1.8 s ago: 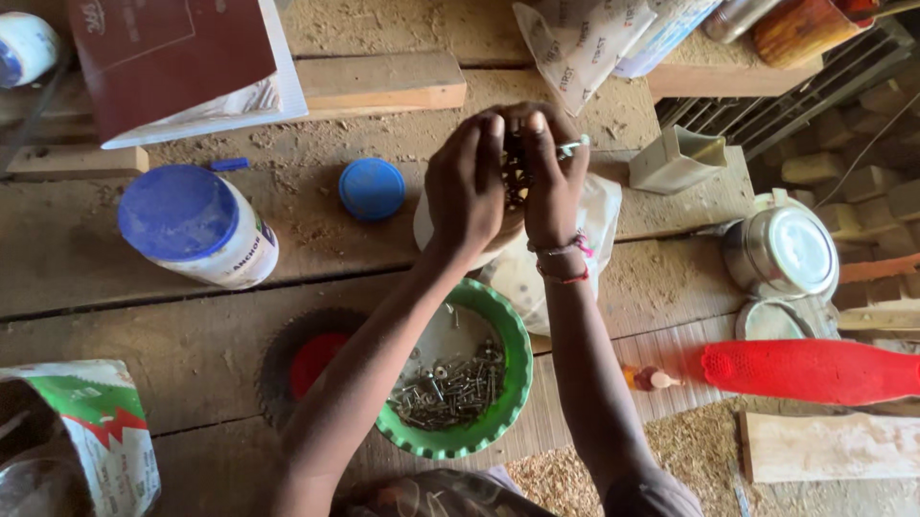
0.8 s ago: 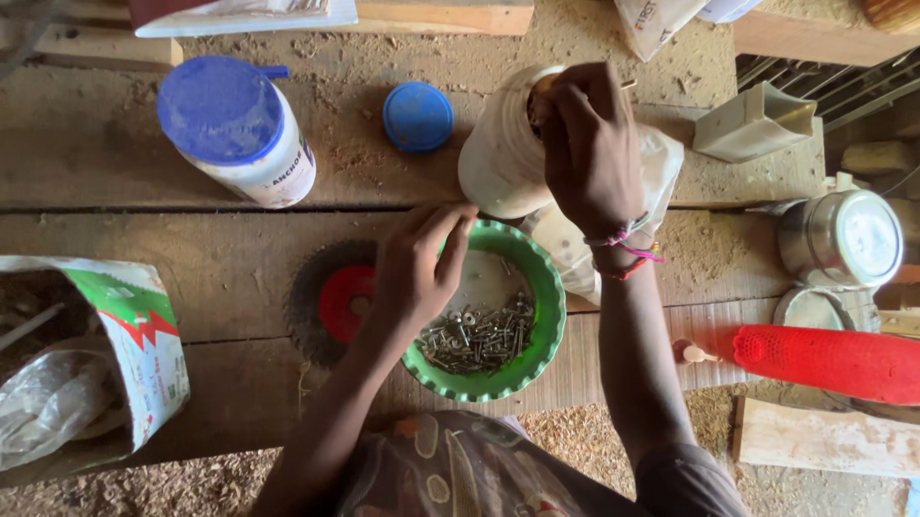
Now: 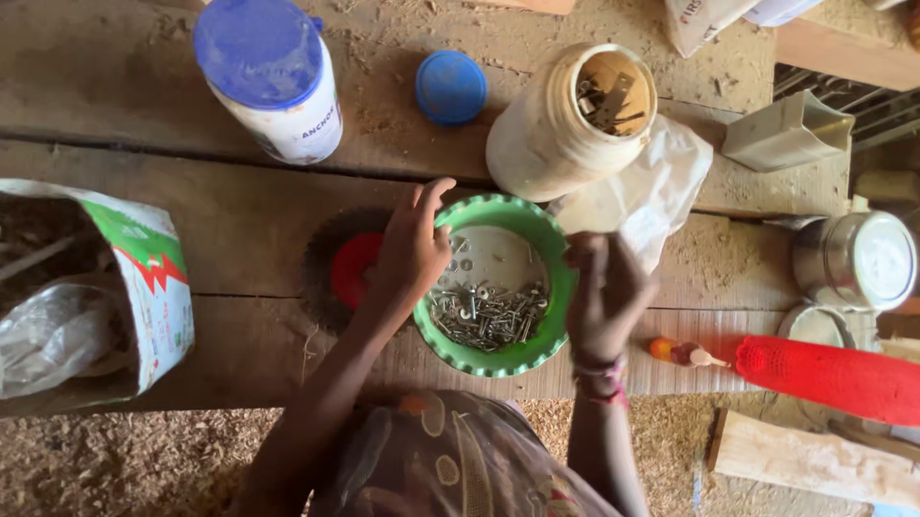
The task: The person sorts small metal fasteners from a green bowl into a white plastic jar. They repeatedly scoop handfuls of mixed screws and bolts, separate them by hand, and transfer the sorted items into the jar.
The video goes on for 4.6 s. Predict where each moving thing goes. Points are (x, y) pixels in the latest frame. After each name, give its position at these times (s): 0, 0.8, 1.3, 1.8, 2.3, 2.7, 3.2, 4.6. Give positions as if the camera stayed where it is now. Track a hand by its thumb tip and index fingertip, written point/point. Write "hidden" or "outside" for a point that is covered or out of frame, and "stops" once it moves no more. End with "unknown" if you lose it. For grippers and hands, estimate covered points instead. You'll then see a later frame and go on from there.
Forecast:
green plastic bowl: (493, 286) (486, 274) (480, 273) (481, 275) (476, 275) (478, 273) (478, 275) (485, 273)
left hand: (443, 227)/(445, 182) (416, 227)/(401, 235) (413, 225)/(400, 213) (413, 226)/(402, 216) (409, 227)/(401, 218) (408, 226)/(400, 218) (408, 228)/(400, 224) (414, 229)/(407, 227)
right hand: (597, 235)/(573, 238) (439, 294)/(428, 272) (449, 337)/(434, 329) (482, 317)/(466, 308) (480, 310)/(481, 286) (468, 334)/(464, 274) (441, 335)/(406, 298) (547, 233)/(521, 254)

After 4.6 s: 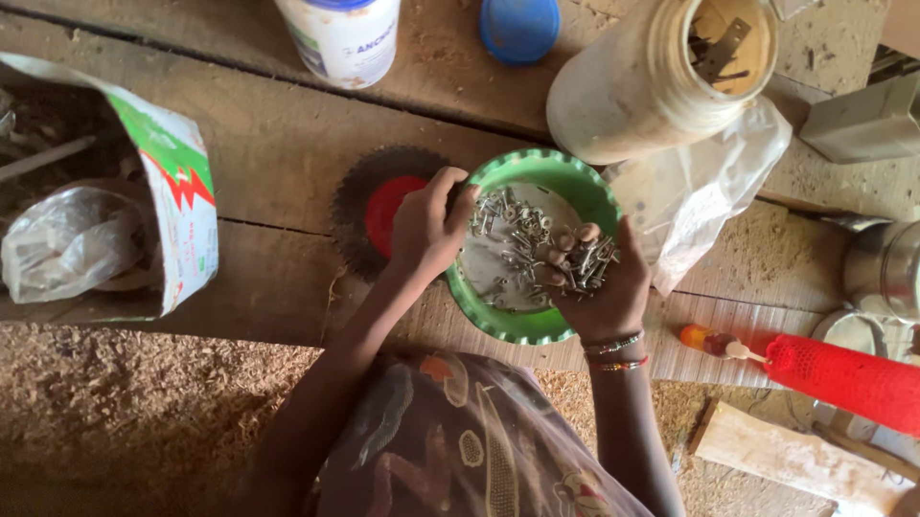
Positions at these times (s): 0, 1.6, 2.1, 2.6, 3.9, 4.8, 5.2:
white plastic jar: (658, 78) (658, 78) (684, 73) (687, 88) (886, 191) (702, 45) (656, 59)
handful of screws and bolts: (582, 263) (731, 53) hidden hidden hidden hidden hidden
right hand: (620, 218)/(589, 235) (789, 21)/(772, 23) (693, 81)/(732, 63) outside outside/(907, 21) outside outside

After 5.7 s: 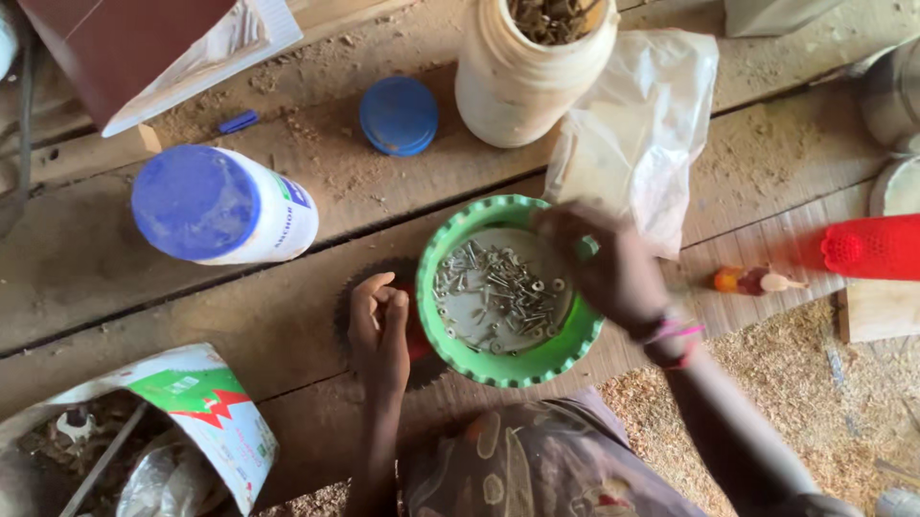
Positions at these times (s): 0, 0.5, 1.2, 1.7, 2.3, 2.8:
green plastic bowl: (510, 292) (513, 294) (510, 290) (501, 289) (485, 285) (485, 289)
left hand: (397, 290)/(391, 272) (419, 284)/(416, 273) (411, 283)/(408, 282) (408, 287)/(400, 274) stops
right hand: (546, 232)/(545, 222) (463, 306)/(454, 289) (490, 356)/(471, 342) (506, 321)/(500, 306) (494, 317)/(471, 267) (483, 330)/(469, 309)

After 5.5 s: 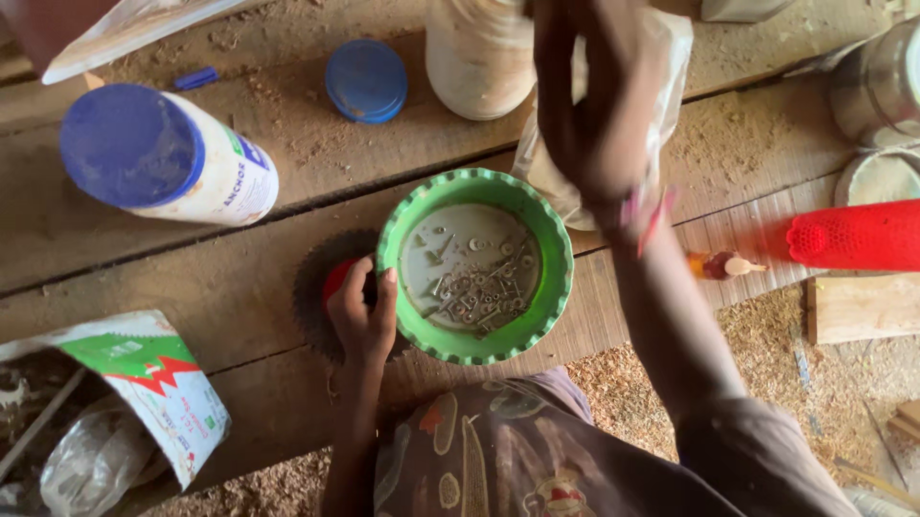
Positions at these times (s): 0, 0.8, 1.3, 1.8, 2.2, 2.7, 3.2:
green plastic bowl: (476, 267) (467, 266) (471, 259) (479, 262) (471, 239) (460, 215) (467, 218)
handful of screws and washers: (476, 290) (476, 290) (475, 297) (455, 323) (444, 306) hidden hidden
left hand: (390, 270)/(382, 256) (375, 271)/(375, 257) (382, 270)/(380, 254) (387, 275)/(382, 256) (383, 272)/(375, 252) (366, 232)/(374, 231) (368, 209)/(376, 228)
right hand: (539, 40)/(534, 1) (507, 249)/(500, 230) (499, 273)/(474, 253) (488, 305)/(466, 295) (472, 310)/(453, 286) (456, 339)/(467, 298) (463, 311)/(504, 298)

